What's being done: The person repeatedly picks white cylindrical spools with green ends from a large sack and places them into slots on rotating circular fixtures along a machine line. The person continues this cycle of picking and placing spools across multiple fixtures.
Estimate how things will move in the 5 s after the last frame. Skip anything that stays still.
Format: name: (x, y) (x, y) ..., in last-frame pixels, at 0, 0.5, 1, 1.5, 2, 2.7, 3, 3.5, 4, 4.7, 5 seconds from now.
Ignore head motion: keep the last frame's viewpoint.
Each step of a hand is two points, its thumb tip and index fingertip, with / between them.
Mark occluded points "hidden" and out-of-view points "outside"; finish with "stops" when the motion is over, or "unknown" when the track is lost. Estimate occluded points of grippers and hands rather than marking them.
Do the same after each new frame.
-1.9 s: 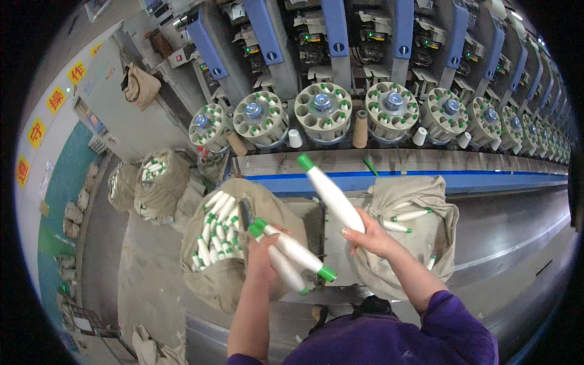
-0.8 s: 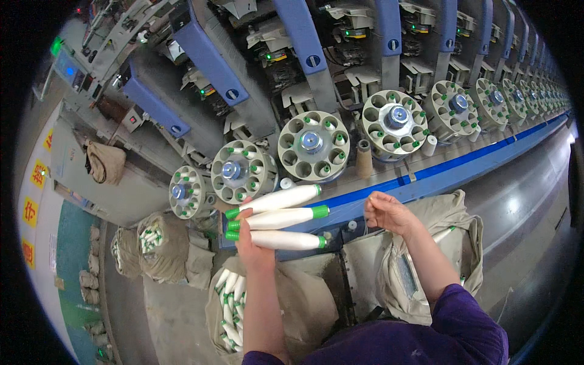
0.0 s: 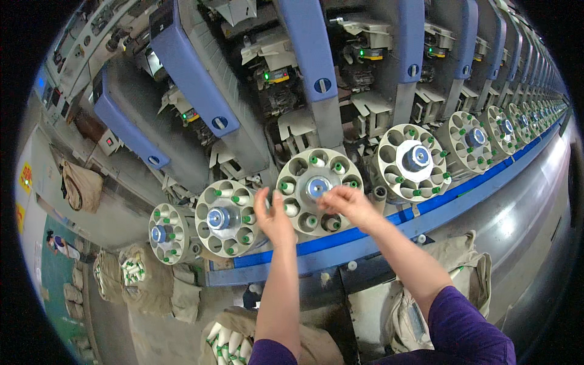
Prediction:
white yarn spool with green ends: (446, 285) (446, 285) (446, 285) (446, 285) (446, 285) (434, 278) (447, 284) (471, 272) (350, 360) hidden outside
left hand: (277, 197)/(267, 190) (303, 278)/(292, 269) (369, 333)/(369, 331) (380, 353)/(377, 352) (395, 364)/(388, 356) outside outside outside outside unknown
right hand: (328, 193)/(322, 199) (342, 190)/(340, 184) (414, 277)/(414, 270) (406, 293)/(406, 287) (442, 334)/(445, 327) (432, 279)/(442, 278) (443, 293)/(446, 293) (457, 286)/(461, 279) outside outside outside

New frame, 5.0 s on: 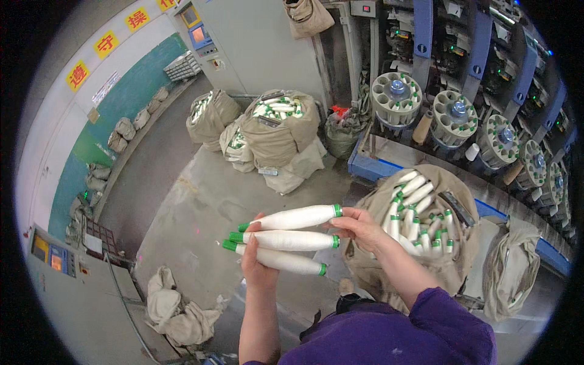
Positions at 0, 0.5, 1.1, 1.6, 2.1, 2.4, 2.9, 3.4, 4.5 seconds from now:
white yarn spool with green ends: (278, 260) (257, 177) (265, 115) (338, 68) (367, 68) (352, 63) (380, 84) (380, 89) hidden
white yarn spool with green ends: (292, 218) (282, 160) (298, 118) (352, 81) (383, 82) (383, 82) (383, 82) (383, 82) hidden
left hand: (251, 240)/(257, 223) (244, 162)/(255, 155) (266, 106)/(278, 104) (338, 70)/(340, 68) (369, 73)/(369, 66) (349, 61)/(346, 58) (384, 88)/(382, 91) (355, 112)/(356, 114) (543, 239)/(553, 255)
right hand: (334, 221)/(327, 214) (400, 146)/(398, 148) (396, 124)/(393, 122) (375, 92)/(371, 96) (394, 69)/(387, 69) (386, 93)/(383, 101) (411, 61)/(409, 65) (445, 129)/(447, 133) (434, 343)/(429, 343)

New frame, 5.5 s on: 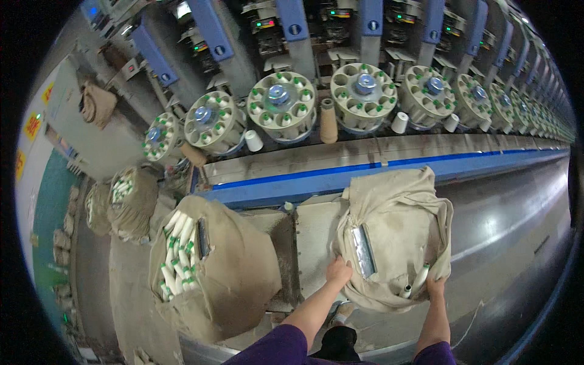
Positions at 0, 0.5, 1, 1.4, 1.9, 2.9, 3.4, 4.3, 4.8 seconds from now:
nearly empty beige cloth sack: (394, 239) (380, 257) (156, 300) (204, 273) (200, 270) hidden hidden hidden hidden
black strap: hidden hidden hidden hidden hidden hidden hidden (83, 280) (74, 255)
left hand: (352, 261)/(341, 260) (283, 252)/(291, 238) (98, 334)/(96, 319) (202, 338)/(211, 338) (213, 355)/(218, 356) (136, 364)/(141, 362) (110, 337)/(113, 336) (82, 283)/(83, 280) (72, 262)/(75, 260)
right hand: (431, 277)/(445, 274) (462, 237)/(465, 221) (204, 250)/(206, 210) (255, 259)/(261, 241) (207, 269)/(186, 252) (129, 318)/(135, 317) (93, 310)/(98, 310) (82, 279)/(85, 280) (72, 263)/(75, 263)

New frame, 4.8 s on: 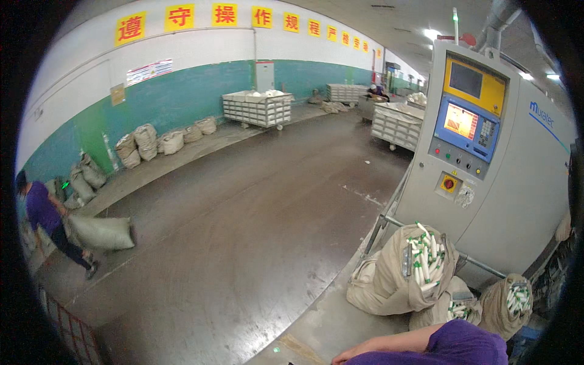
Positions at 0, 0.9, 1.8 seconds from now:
black strap: (345, 350) (255, 193) (315, 138)
left hand: outside/(327, 357) (260, 196)/(264, 195) (265, 130)/(266, 129)
right hand: outside (256, 190)/(257, 197) (315, 135)/(314, 140)

